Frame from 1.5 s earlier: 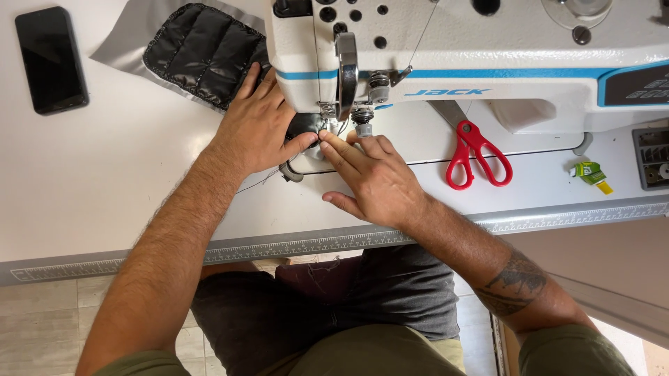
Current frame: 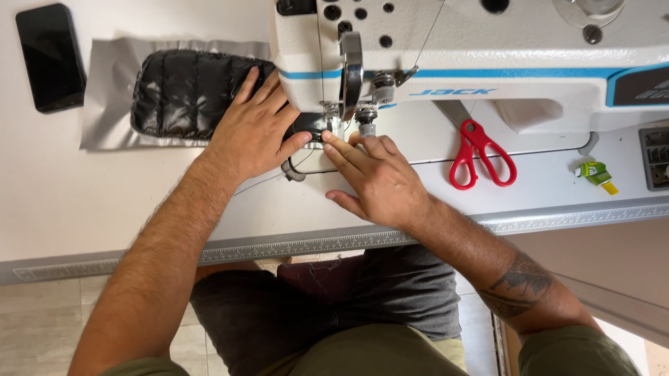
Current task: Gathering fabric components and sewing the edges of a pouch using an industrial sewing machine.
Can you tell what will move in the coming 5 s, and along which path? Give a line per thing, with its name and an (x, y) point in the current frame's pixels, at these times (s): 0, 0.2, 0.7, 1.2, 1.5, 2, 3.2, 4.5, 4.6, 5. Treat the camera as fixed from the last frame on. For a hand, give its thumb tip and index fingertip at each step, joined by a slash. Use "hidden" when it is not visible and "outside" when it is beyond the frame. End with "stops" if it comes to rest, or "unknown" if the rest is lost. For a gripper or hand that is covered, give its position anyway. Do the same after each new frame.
black quilted pouch panel with silver lining: (214, 96) (212, 101) (209, 114) (211, 142) (232, 182) (248, 185) (291, 203) (297, 208) (299, 210) (278, 223)
left hand: (311, 135)/(308, 94) (311, 131)/(305, 85) (311, 125)/(301, 75) (314, 124)/(290, 79) (322, 141)/(279, 100) (308, 159)/(311, 107) (335, 153)/(304, 107) (329, 154)/(293, 110) (329, 151)/(292, 108) (310, 173)/(277, 125)
right hand: (327, 193)/(326, 146) (327, 192)/(328, 142) (325, 201)/(323, 149) (329, 185)/(327, 148) (335, 184)/(333, 156) (327, 194)/(322, 158) (357, 159)/(361, 131) unknown

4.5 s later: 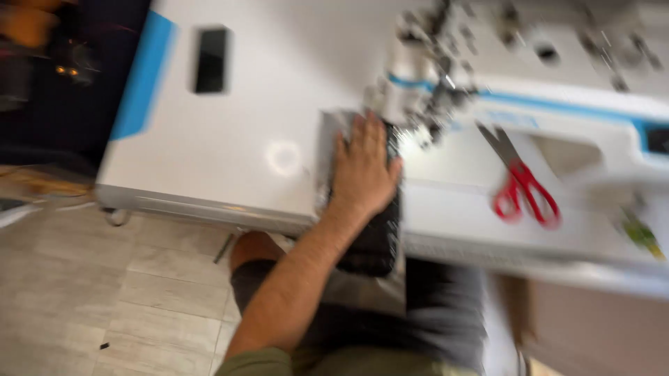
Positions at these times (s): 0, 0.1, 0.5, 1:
black quilted pouch panel with silver lining: (364, 204) (365, 205) (347, 210) (259, 207)
left hand: (402, 165)/(382, 125) (403, 161)/(382, 123) (383, 176)/(368, 133) (296, 194)/(288, 153)

